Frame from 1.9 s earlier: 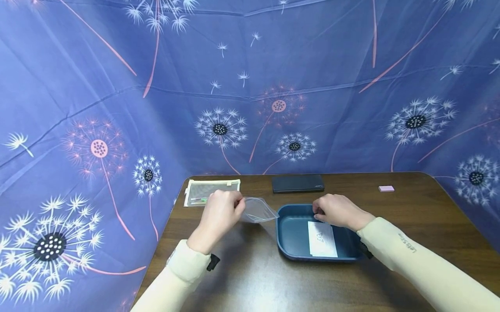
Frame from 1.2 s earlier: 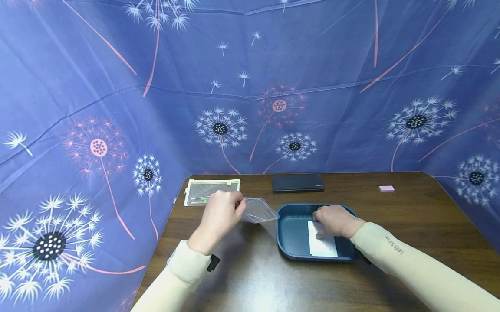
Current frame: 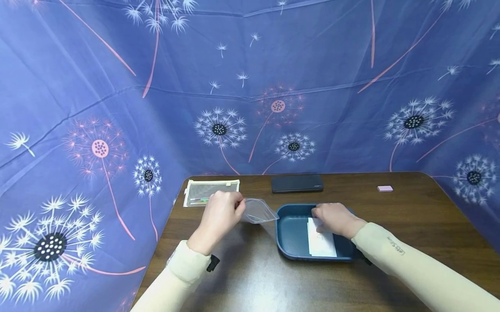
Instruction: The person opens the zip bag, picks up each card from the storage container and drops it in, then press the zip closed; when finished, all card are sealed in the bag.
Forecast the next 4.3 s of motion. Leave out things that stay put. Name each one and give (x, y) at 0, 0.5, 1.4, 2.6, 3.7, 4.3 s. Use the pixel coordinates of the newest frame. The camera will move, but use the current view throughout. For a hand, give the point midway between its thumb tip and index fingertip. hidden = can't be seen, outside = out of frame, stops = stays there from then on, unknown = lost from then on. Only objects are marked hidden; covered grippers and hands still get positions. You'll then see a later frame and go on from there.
white paper card with writing: (320, 236) (321, 228) (313, 203) (267, 205) (257, 210) (257, 214)
right hand: (323, 227) (325, 218) (324, 195) (280, 199) (265, 209) (262, 212)

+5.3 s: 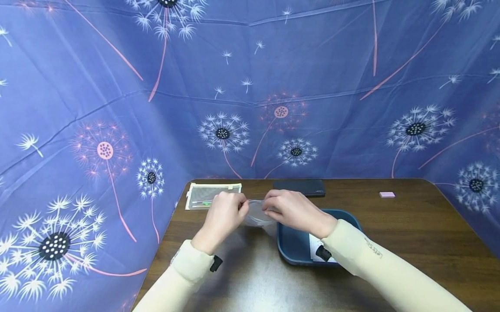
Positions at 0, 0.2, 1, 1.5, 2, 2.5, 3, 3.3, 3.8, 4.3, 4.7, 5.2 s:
white paper card with writing: (318, 248) (318, 248) (318, 248) (318, 248) (318, 248) (319, 242) (320, 242) (320, 242) (321, 239) (322, 235) (318, 228) (307, 206)
right hand: (269, 216) (275, 214) (312, 208) (320, 220) (324, 238) (325, 241) (325, 240) (325, 237) (331, 230) (331, 225) (330, 219) (327, 201)

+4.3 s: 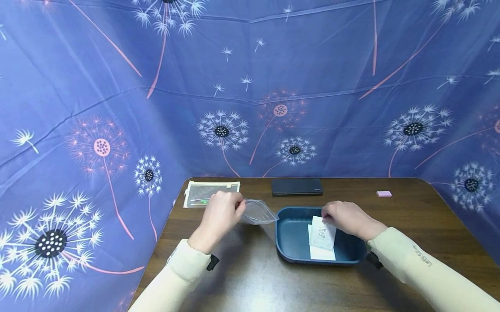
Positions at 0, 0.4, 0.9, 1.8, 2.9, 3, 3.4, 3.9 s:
white paper card with writing: (323, 233) (319, 226) (310, 203) (279, 190) (265, 211) (265, 212) (263, 213) (261, 214)
right hand: (330, 223) (329, 218) (326, 200) (299, 188) (282, 210) (282, 211) (278, 214) (273, 215)

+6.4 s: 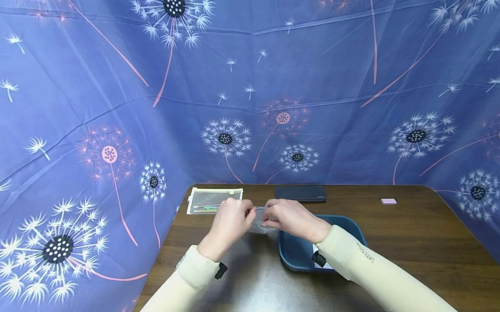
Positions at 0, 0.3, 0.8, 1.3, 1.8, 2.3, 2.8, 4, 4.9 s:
white paper card with writing: (318, 256) (318, 256) (318, 256) (318, 256) (318, 256) (318, 256) (326, 247) (330, 234) (309, 196)
right hand: (269, 228) (273, 223) (291, 215) (309, 219) (317, 228) (319, 240) (324, 249) (332, 226) (320, 199)

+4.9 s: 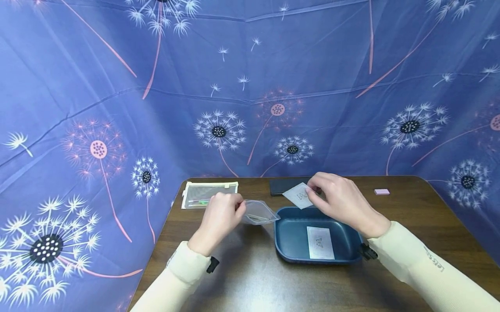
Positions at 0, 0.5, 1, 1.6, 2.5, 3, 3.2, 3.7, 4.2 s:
white paper card with writing: (300, 196) (273, 202) (265, 211) (262, 213) (257, 216) hidden hidden hidden hidden
right hand: (314, 193) (291, 199) (280, 208) (276, 212) (265, 221) (264, 223) (263, 224) (267, 220) (277, 214)

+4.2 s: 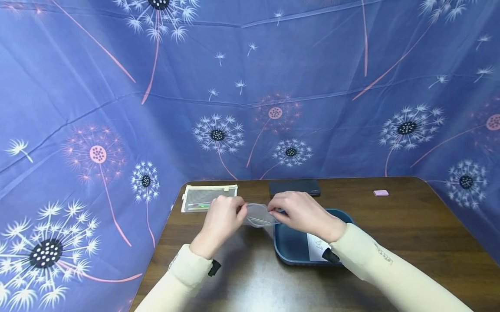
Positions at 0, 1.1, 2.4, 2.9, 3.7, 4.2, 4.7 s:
white paper card with writing: (317, 248) (317, 248) (320, 238) (319, 231) (277, 206) (257, 215) (253, 219)
right hand: (275, 216) (322, 239) (328, 229) (328, 225) (305, 198) (283, 210) (273, 218)

